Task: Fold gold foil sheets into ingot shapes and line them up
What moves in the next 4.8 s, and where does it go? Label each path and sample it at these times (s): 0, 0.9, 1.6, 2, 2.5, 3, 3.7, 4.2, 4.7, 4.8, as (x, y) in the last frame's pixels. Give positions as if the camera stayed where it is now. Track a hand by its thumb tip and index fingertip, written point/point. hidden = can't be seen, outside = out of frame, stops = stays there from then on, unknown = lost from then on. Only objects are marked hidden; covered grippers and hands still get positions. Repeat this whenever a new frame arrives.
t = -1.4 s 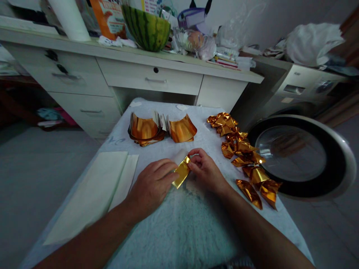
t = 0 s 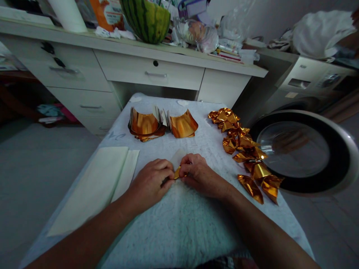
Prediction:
left hand: (172, 179)/(173, 183) (173, 176)/(172, 181) (171, 175)/(171, 181) (170, 176)/(171, 181) (172, 176)/(176, 177) (172, 175)/(179, 173) stops
right hand: (183, 179)/(181, 180) (182, 174)/(181, 175) (183, 174)/(182, 175) (183, 173)/(182, 175) (183, 172)/(180, 170) (179, 174)/(180, 172) (179, 174)/(179, 169) (189, 173)/(178, 167) (180, 175)/(181, 164) (182, 175)/(180, 163)

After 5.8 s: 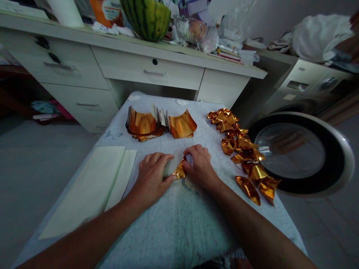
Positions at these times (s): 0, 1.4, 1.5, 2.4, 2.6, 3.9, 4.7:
gold foil sheet: (180, 170) (178, 152) (177, 152) (172, 161) (170, 163) stops
left hand: (173, 173)/(174, 159) (164, 157)/(160, 153) (165, 158)/(165, 156) (167, 164)/(171, 149) (166, 166)/(173, 152) (167, 177)/(170, 179) (171, 179)/(169, 179)
right hand: (185, 161)/(183, 155) (184, 161)/(188, 159) (183, 161)/(185, 160) (190, 177)/(178, 160) (188, 177)/(178, 177) (173, 178)/(177, 177) (174, 175)/(176, 176)

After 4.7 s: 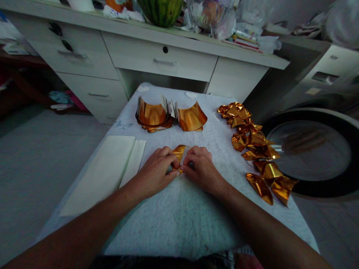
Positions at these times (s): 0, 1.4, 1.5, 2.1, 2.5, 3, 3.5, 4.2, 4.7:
left hand: (179, 171)/(178, 171) (179, 172)/(182, 168) (178, 172)/(182, 168) (178, 173)/(182, 168) (172, 173)/(183, 172) (170, 169)/(176, 168) (174, 165)/(177, 156) (173, 152)/(175, 152) (170, 155)/(176, 156)
right hand: (182, 167)/(184, 169) (180, 169)/(186, 161) (180, 169)/(185, 161) (197, 163)/(197, 149) (192, 157)/(182, 149) (191, 157)/(186, 156) (191, 161)/(189, 161) (192, 156)/(194, 152) (191, 162)/(190, 161)

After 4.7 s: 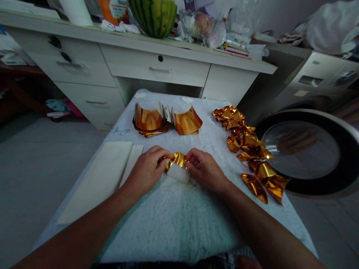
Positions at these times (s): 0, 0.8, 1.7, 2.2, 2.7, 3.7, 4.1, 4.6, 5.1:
left hand: (167, 159)/(173, 160) (172, 165)/(179, 167) (175, 169)/(182, 170) (180, 176)/(185, 172) (180, 183)/(180, 179) (180, 174)/(180, 176) (179, 173)/(179, 178) (178, 174)/(180, 176) (179, 174)/(185, 171)
right hand: (188, 164)/(186, 164) (191, 166)/(185, 170) (194, 176)/(188, 173) (195, 176)/(189, 176) (193, 177)/(187, 177) (192, 171)/(187, 170) stops

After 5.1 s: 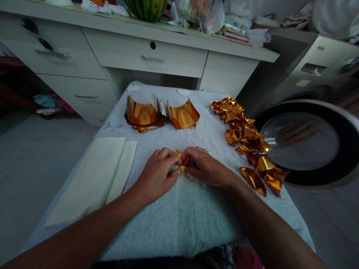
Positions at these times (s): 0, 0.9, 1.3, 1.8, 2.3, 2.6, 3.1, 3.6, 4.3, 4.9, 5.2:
left hand: (176, 170)/(182, 166) (178, 168)/(181, 167) (177, 170)/(180, 167) (175, 171)/(180, 167) (175, 171)/(180, 167) (175, 171)/(180, 167) (173, 173)/(180, 166) (174, 175)/(181, 165) (164, 158)/(171, 158) (167, 160)/(171, 161) (168, 160)/(171, 164)
right hand: (188, 167)/(183, 164) (186, 167)/(183, 165) (182, 169)/(182, 164) (181, 169)/(181, 163) (190, 167)/(178, 155) (191, 170)/(179, 156) (193, 174)/(184, 166) (184, 170)/(182, 171) (183, 170)/(182, 172) (186, 167)/(185, 167) (186, 167)/(186, 170)

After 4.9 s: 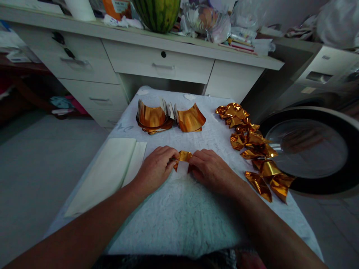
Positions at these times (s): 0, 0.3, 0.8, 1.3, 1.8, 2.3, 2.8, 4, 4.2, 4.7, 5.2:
left hand: (174, 162)/(178, 162) (175, 162)/(177, 165) (177, 164)/(179, 166) (177, 165)/(177, 167) (176, 164)/(176, 168) (176, 161)/(174, 166) (175, 162)/(171, 166) (176, 162)/(184, 160) stops
right hand: (192, 169)/(190, 169) (192, 169)/(192, 172) (199, 166)/(196, 170) (195, 166)/(193, 169) (195, 166)/(193, 168) (194, 161)/(195, 166) (194, 160)/(197, 165) (204, 160)/(201, 165) (204, 157)/(198, 160) (197, 157)/(191, 152) (179, 162)/(185, 143)

